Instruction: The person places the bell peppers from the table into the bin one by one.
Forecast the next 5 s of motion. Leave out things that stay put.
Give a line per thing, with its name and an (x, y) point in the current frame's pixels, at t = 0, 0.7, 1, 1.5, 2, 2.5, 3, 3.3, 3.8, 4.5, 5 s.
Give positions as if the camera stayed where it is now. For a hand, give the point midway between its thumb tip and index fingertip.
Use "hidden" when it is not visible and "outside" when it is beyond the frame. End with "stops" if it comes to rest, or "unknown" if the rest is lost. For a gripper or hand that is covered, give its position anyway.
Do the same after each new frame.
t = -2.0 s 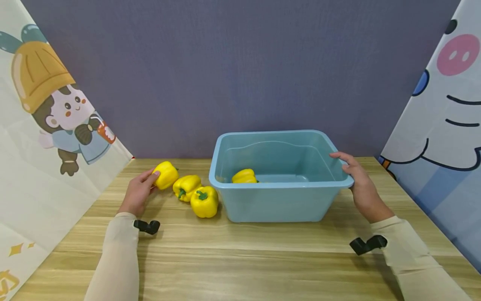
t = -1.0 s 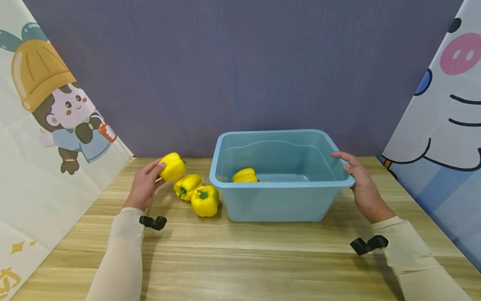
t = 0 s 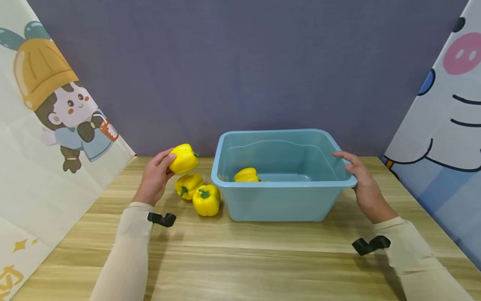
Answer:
yellow bell pepper: (183, 159) (188, 157) (189, 156) (191, 154) (196, 151) (202, 149) (208, 146) (215, 145) (225, 152) (237, 153) (247, 153)
left hand: (175, 151) (182, 149) (184, 147) (185, 144) (190, 141) unknown

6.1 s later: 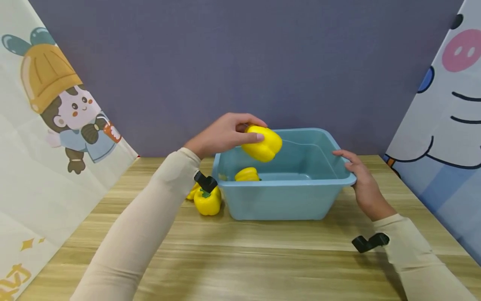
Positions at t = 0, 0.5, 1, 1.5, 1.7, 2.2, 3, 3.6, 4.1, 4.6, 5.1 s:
yellow bell pepper: (262, 144) (268, 141) (275, 137) (277, 135) (280, 136) (282, 145) (287, 167) (297, 187) (297, 187) (297, 187) hidden
left hand: (266, 134) (273, 131) (280, 127) (283, 125) (286, 125) (290, 135) (299, 130) (297, 130) (290, 135) (287, 144) (282, 156)

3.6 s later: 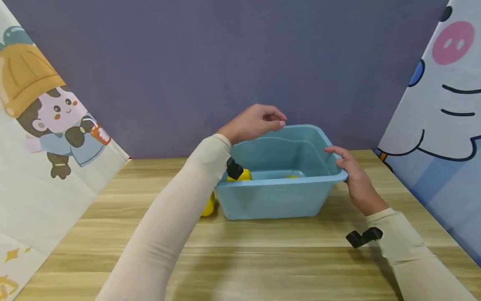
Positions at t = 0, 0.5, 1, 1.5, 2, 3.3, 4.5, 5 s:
left hand: (288, 122) (282, 128) (279, 137) (275, 150) (267, 154) (240, 164) (213, 171) (207, 170)
right hand: (336, 153) (334, 153) (332, 161) stops

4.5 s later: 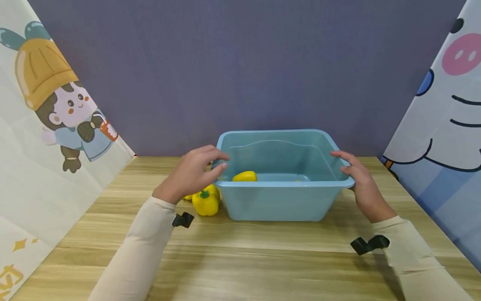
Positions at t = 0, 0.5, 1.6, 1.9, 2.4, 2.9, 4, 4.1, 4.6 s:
left hand: (230, 165) (223, 164) (205, 165) (202, 165) (204, 162) (195, 168) (187, 176) stops

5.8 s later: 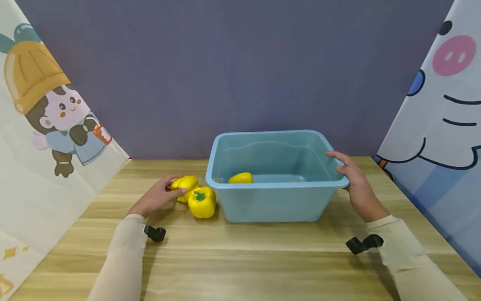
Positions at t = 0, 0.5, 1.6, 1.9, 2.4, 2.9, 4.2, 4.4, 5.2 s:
yellow bell pepper: (185, 188) (186, 188) (185, 187) (184, 188) (184, 187) (184, 187) (189, 174) (190, 169) (194, 157)
left hand: (185, 184) (186, 184) (186, 185) (185, 184) (185, 184) (185, 183) (187, 168) (187, 163) (188, 153)

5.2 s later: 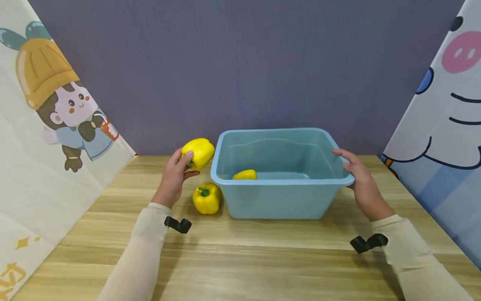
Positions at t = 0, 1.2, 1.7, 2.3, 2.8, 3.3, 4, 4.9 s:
yellow bell pepper: (198, 154) (207, 132) (220, 124) (238, 127) (251, 126) (264, 128) (276, 132) (292, 149)
left hand: (193, 150) (203, 125) (217, 116) (239, 119) (253, 118) (269, 122) (285, 127) (299, 134)

